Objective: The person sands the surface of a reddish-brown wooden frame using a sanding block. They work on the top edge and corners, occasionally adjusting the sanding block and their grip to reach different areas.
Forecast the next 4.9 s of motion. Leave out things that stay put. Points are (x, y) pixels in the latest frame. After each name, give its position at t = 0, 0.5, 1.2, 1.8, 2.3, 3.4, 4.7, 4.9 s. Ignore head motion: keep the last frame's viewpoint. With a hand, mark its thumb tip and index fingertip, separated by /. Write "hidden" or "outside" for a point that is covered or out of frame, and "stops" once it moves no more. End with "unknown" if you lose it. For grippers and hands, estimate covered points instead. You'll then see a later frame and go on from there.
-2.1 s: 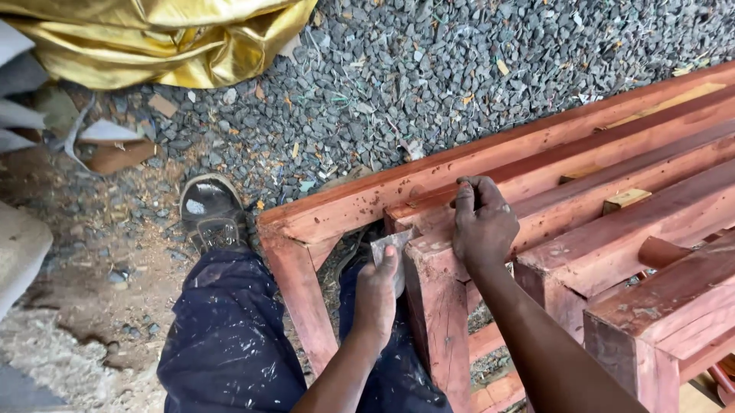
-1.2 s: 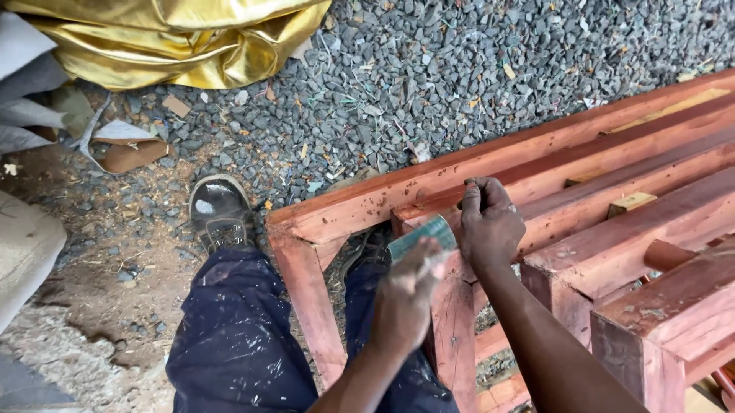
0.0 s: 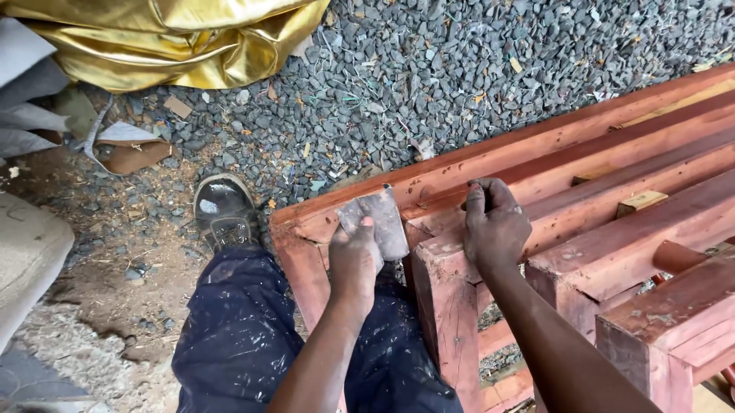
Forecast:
folded grey and teal sandpaper: (376, 223) (376, 234) (372, 229) (372, 225) (440, 287) (455, 306) (455, 315) (454, 313)
left hand: (366, 225)/(372, 223) (390, 234)/(382, 223) (371, 215)/(367, 205) (370, 215)/(377, 215) (447, 270)/(438, 290) (441, 273)/(426, 241) (452, 285)/(436, 238) (434, 237)/(435, 237)
right hand: (472, 188)/(468, 191) (470, 189)/(467, 191) (441, 228)/(442, 245) (405, 336)/(445, 295) (436, 306)/(443, 263) (431, 317)/(436, 317) (433, 328)/(439, 326) (434, 326)/(441, 324)

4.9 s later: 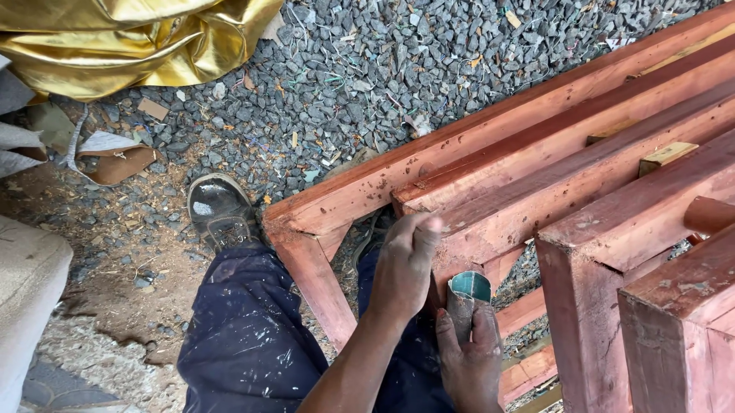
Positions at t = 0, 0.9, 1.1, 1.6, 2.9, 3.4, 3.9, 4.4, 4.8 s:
folded grey and teal sandpaper: (466, 298) (467, 266) (464, 258) (470, 291) (472, 272) (470, 290) (466, 275) (471, 246) (463, 248)
left hand: (432, 220)/(437, 219) (434, 226)/(437, 240) (437, 227)/(432, 249) (432, 226)/(442, 241) (425, 225)/(425, 224) (436, 235)/(440, 230) (420, 228)/(427, 225) (416, 229)/(423, 231) (429, 230)/(434, 231)
right hand: (445, 313)/(453, 310) (441, 274)/(446, 269) (456, 272)/(450, 282) (451, 299)/(448, 297) (457, 274)/(456, 267) (452, 295)/(462, 288) (442, 275)/(456, 271) (451, 237)/(458, 253) (443, 234)/(451, 241)

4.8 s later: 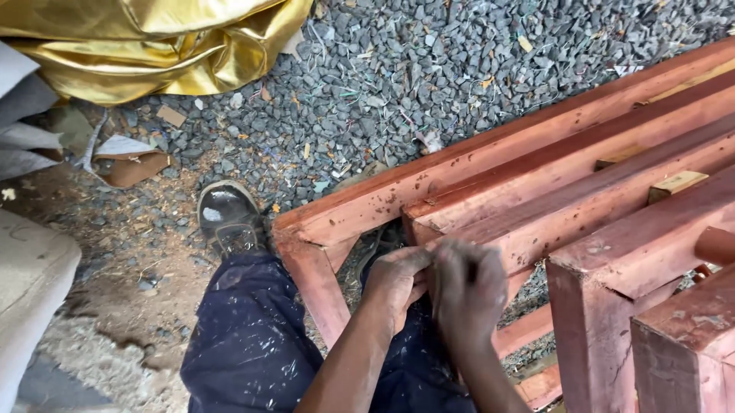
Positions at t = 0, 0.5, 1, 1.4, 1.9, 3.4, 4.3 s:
folded grey and teal sandpaper: (470, 266) (474, 275) (465, 311) (473, 310) (486, 309) (459, 196) (384, 228)
left hand: (437, 247)/(441, 248) (432, 249)/(428, 253) (434, 245)/(426, 253) (433, 244)/(429, 247) (444, 249)/(438, 245) (465, 291)/(443, 254) (405, 236)/(399, 234)
right hand: (451, 252)/(458, 259) (459, 273)/(461, 270) (441, 315)/(449, 308) (456, 318)/(465, 319) (466, 304)/(467, 301) (474, 199)/(478, 191) (478, 197)/(476, 189)

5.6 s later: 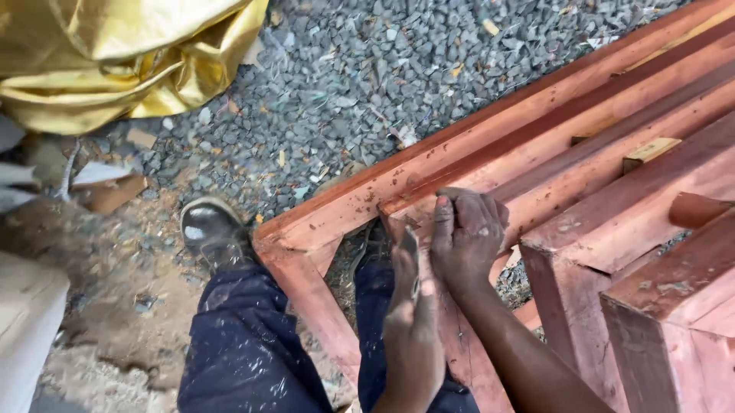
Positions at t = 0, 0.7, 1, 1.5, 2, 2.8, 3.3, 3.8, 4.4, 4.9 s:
folded grey and teal sandpaper: (415, 275) (421, 253) (422, 257) (396, 234) (414, 254) (352, 259) (393, 280) (389, 251) (395, 233) (405, 243)
left hand: (424, 281)/(400, 248) (436, 276)/(407, 246) (438, 277)/(409, 246) (401, 237)/(407, 283) (427, 271)/(400, 245) (345, 275)/(357, 268) (396, 249)/(408, 241) (365, 240)/(382, 237) (409, 238)/(407, 243) (399, 248)/(394, 226)
right hand: (444, 200)/(438, 198) (451, 198)/(446, 194) (443, 205)/(440, 194) (442, 207)/(437, 200) (444, 207)/(439, 202) (439, 204)/(432, 205) (435, 207)/(434, 212) (436, 207)/(433, 211) (431, 203)/(424, 208) (437, 205)/(433, 207)

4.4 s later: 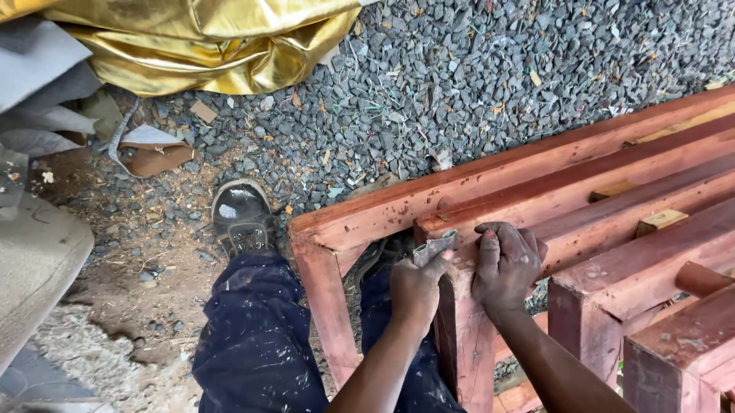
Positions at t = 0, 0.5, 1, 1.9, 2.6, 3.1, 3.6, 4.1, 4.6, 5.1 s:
folded grey and teal sandpaper: (434, 250) (454, 263) (457, 273) (470, 282) (452, 302) (400, 240) (445, 261) (435, 261) (439, 279) (386, 254)
left hand: (449, 258)/(443, 262) (453, 267)/(442, 245) (453, 289)/(446, 257) (470, 300)/(459, 267) (459, 314)/(445, 284) (411, 240)/(410, 234) (454, 272)/(455, 263) (444, 262)/(443, 251) (447, 289)/(449, 269) (393, 245)/(398, 255)

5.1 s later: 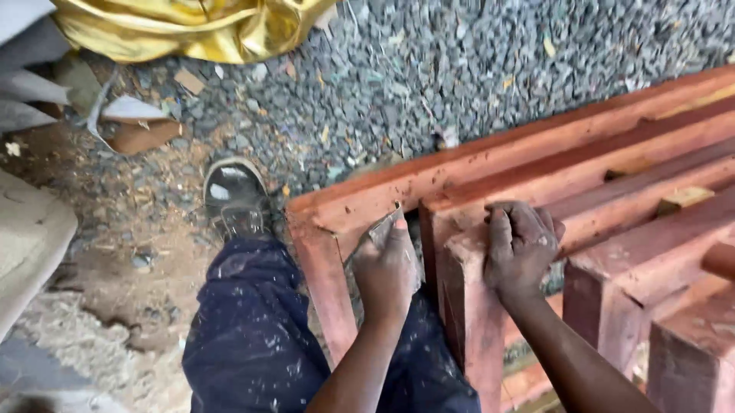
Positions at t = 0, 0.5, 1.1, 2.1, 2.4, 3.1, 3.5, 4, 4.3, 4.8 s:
folded grey and teal sandpaper: (390, 239) (387, 244) (381, 244) (416, 229) (456, 272) (449, 278) (448, 263) (440, 256) (445, 261) (456, 236)
left hand: (398, 229)/(403, 240) (386, 219)/(388, 220) (376, 215)/(381, 212) (422, 228)/(425, 232) (488, 292)/(480, 260) (456, 236)/(459, 251) (457, 217)/(461, 229) (452, 208)/(455, 208) (466, 201)/(457, 226) (455, 197)/(431, 217)
right hand: (493, 208)/(489, 221) (434, 257)/(453, 262) (484, 306)/(439, 280) (519, 194)/(520, 178) (506, 182)/(503, 174) (513, 181)/(505, 178) (512, 184)/(507, 182) (504, 191)/(501, 189) stops

